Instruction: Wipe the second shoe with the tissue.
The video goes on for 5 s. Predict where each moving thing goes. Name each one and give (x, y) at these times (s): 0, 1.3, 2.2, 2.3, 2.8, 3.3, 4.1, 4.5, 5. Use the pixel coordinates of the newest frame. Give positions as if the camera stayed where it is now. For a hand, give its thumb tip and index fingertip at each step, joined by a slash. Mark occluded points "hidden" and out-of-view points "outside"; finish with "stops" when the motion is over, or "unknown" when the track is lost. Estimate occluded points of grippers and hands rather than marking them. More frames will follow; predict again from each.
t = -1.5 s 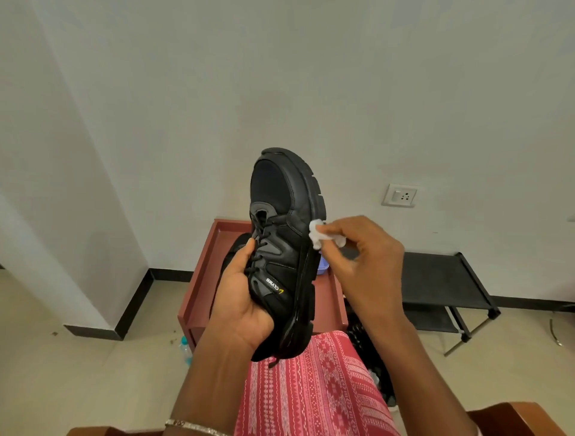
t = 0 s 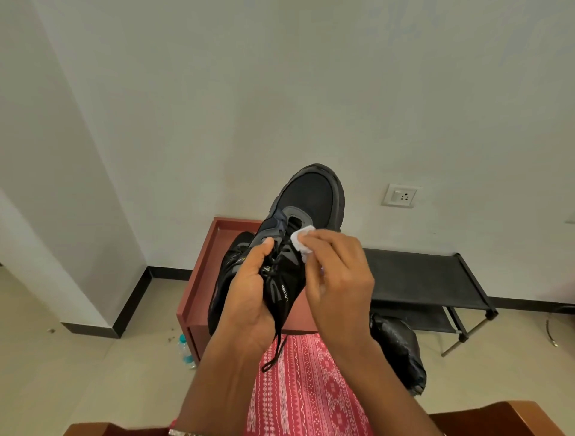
black sneaker: (286, 241) (276, 241) (287, 238) (289, 242) (282, 239) (276, 239) (279, 243) (284, 246) (288, 253)
white tissue: (302, 239) (278, 296) (271, 258) (273, 263) (281, 241) (286, 224) (289, 241) (328, 205) (323, 194)
left hand: (275, 241)/(299, 243) (252, 228)/(279, 222) (268, 229)/(292, 234) (270, 232)/(292, 238) (267, 229)/(290, 232) (267, 223)/(288, 226) (266, 228)/(288, 233) (268, 229)/(286, 228) (270, 232)/(293, 231)
right hand: (315, 249)/(309, 236) (288, 301)/(279, 289) (288, 267)/(278, 253) (288, 269)/(279, 255) (294, 244)/(289, 238) (297, 227)/(296, 219) (304, 246)/(299, 238) (339, 221)/(335, 203) (336, 210)/(331, 192)

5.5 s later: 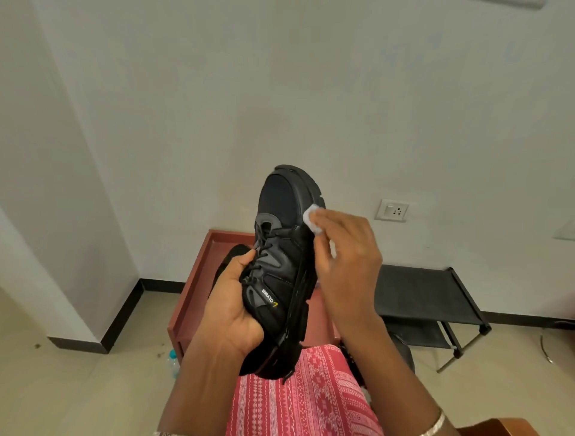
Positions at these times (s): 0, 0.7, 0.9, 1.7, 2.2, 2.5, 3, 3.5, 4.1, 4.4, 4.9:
black sneaker: (283, 268) (293, 264) (284, 258) (275, 250) (258, 253) (255, 256) (241, 259) (238, 259) (237, 262) (241, 266) (242, 266)
white tissue: (313, 218) (330, 221) (295, 253) (335, 208) (312, 220) (330, 212) (301, 226) (287, 236) (313, 218) (282, 235) (298, 230)
left hand: (263, 247)/(290, 244) (278, 252)/(301, 252) (276, 255)/(296, 254) (285, 256)/(292, 250) (288, 255)/(291, 256) (289, 259)/(290, 259) (283, 256)/(284, 254) (282, 258)/(280, 248) (279, 265)/(276, 261) (284, 269)/(277, 268) (284, 269)/(275, 272)
right hand: (324, 231)/(318, 214) (339, 240)/(337, 218) (301, 271)/(303, 252) (349, 222)/(345, 206) (328, 238)/(322, 222) (344, 227)/(340, 209) (321, 244)/(309, 223) (307, 251)/(298, 232) (335, 233)/(323, 213) (300, 248)/(291, 228) (315, 251)/(303, 225)

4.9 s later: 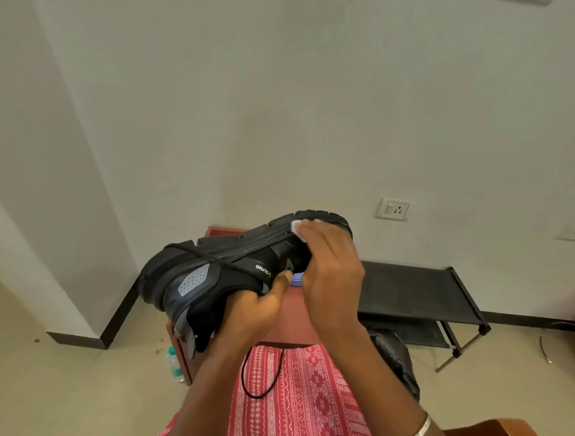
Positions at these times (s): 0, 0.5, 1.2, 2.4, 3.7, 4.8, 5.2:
black sneaker: (241, 264) (255, 263) (271, 258) (272, 264) (241, 270) (242, 267) (238, 264)
white tissue: (297, 228) (339, 217) (337, 202) (342, 209) (296, 232) (292, 224) (346, 224)
left hand: (284, 268)/(274, 270) (282, 271)/(277, 257) (278, 263)/(287, 255) (278, 258)/(286, 259) (288, 274)/(275, 260) (288, 271)/(272, 252) (283, 262)/(272, 256)
right hand: (314, 249)/(303, 224) (357, 251)/(346, 212) (348, 232)/(346, 200) (351, 219)/(346, 200) (312, 261)/(297, 229) (303, 254)/(294, 226) (355, 242)/(350, 214)

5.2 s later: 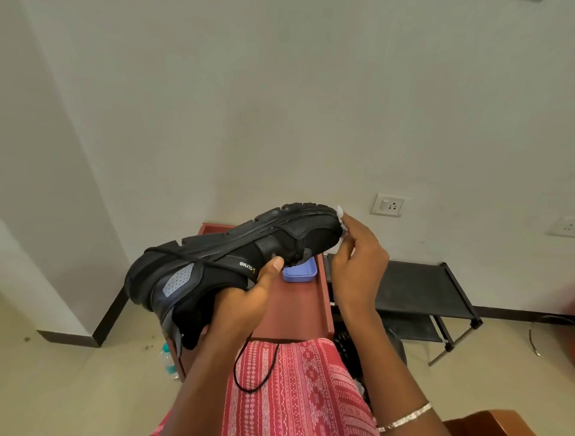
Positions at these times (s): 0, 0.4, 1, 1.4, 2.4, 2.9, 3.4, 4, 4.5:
black sneaker: (232, 259) (236, 259) (239, 258) (225, 264) (230, 272) (229, 276) stops
white tissue: (341, 218) (282, 217) (312, 212) (315, 219) (301, 228) (258, 251) (246, 255) (248, 254) (252, 260)
left hand: (278, 256)/(266, 251) (278, 255)/(268, 253) (275, 258)/(272, 245) (282, 260)/(273, 253) (287, 277)/(275, 273) (299, 316)/(298, 307) (291, 271)/(288, 247) (284, 265)/(278, 246) (288, 272)/(286, 250)
right hand: (350, 237)/(345, 208) (298, 244)/(289, 217) (326, 237)/(315, 214) (332, 251)/(316, 215) (319, 255)/(301, 230) (282, 258)/(256, 247) (272, 261)/(247, 250) (254, 259)/(244, 253) (273, 263)/(254, 256)

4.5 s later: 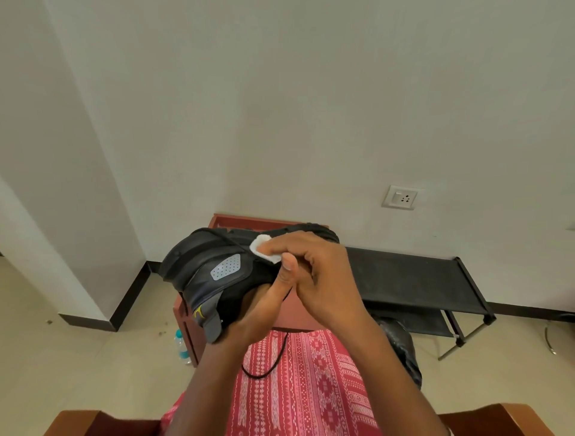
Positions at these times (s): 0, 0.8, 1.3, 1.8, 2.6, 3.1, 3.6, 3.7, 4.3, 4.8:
black sneaker: (244, 264) (246, 266) (248, 265) (263, 263) (253, 255) (255, 257) (256, 262) (258, 262) (257, 271) (256, 274)
white tissue: (263, 247) (303, 238) (313, 236) (314, 229) (271, 245) (284, 239) (272, 241) (286, 236) (257, 250) (255, 248)
left hand: (299, 259)/(297, 239) (289, 251)/(297, 234) (275, 243)/(293, 239) (245, 248)/(281, 262) (243, 228)/(288, 253) (237, 233)/(298, 248) (270, 242)/(306, 242) (273, 242)/(304, 238) (277, 261)/(288, 242) (289, 246)/(301, 245)
right hand: (284, 251)/(265, 244) (313, 253)/(302, 238) (335, 267)/(318, 237) (331, 276)/(319, 231) (287, 298)/(277, 246) (297, 289)/(290, 242) (299, 265)/(276, 240) (309, 262)/(285, 235) (276, 258)/(249, 250) (278, 264)/(249, 256)

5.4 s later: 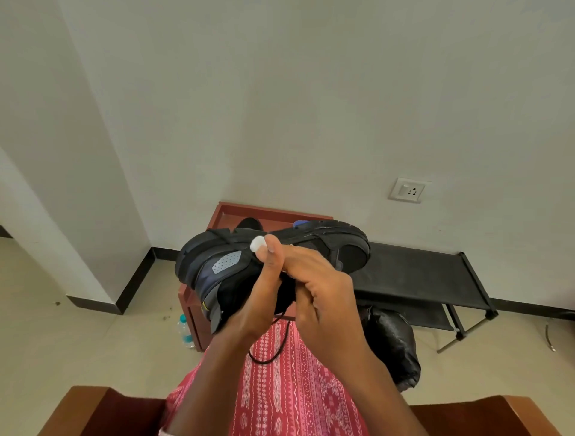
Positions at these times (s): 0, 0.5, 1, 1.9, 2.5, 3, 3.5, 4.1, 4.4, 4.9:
black sneaker: (264, 261) (268, 248) (270, 240) (279, 218) (275, 219) (277, 222) (273, 224) (272, 230) (261, 229) (270, 237)
white tissue: (259, 245) (267, 236) (286, 240) (271, 259) (268, 262) (286, 229) (284, 218) (296, 219) (288, 271) (292, 211)
left hand: (295, 250)/(321, 263) (245, 232)/(305, 245) (223, 214)/(287, 220) (214, 213)/(273, 211) (263, 223)/(283, 218) (253, 215)/(291, 214) (244, 214)/(291, 211) (240, 219)/(284, 213) (225, 218)/(261, 208) (242, 223)/(282, 217)
right hand: (293, 269)/(266, 244) (293, 276)/(273, 246) (296, 273)/(290, 250) (275, 266)/(270, 257) (274, 272)/(273, 254) (297, 238)/(293, 223) (304, 224)/(295, 209) (311, 227)/(306, 210) (306, 278)/(297, 260) (309, 217)/(300, 201)

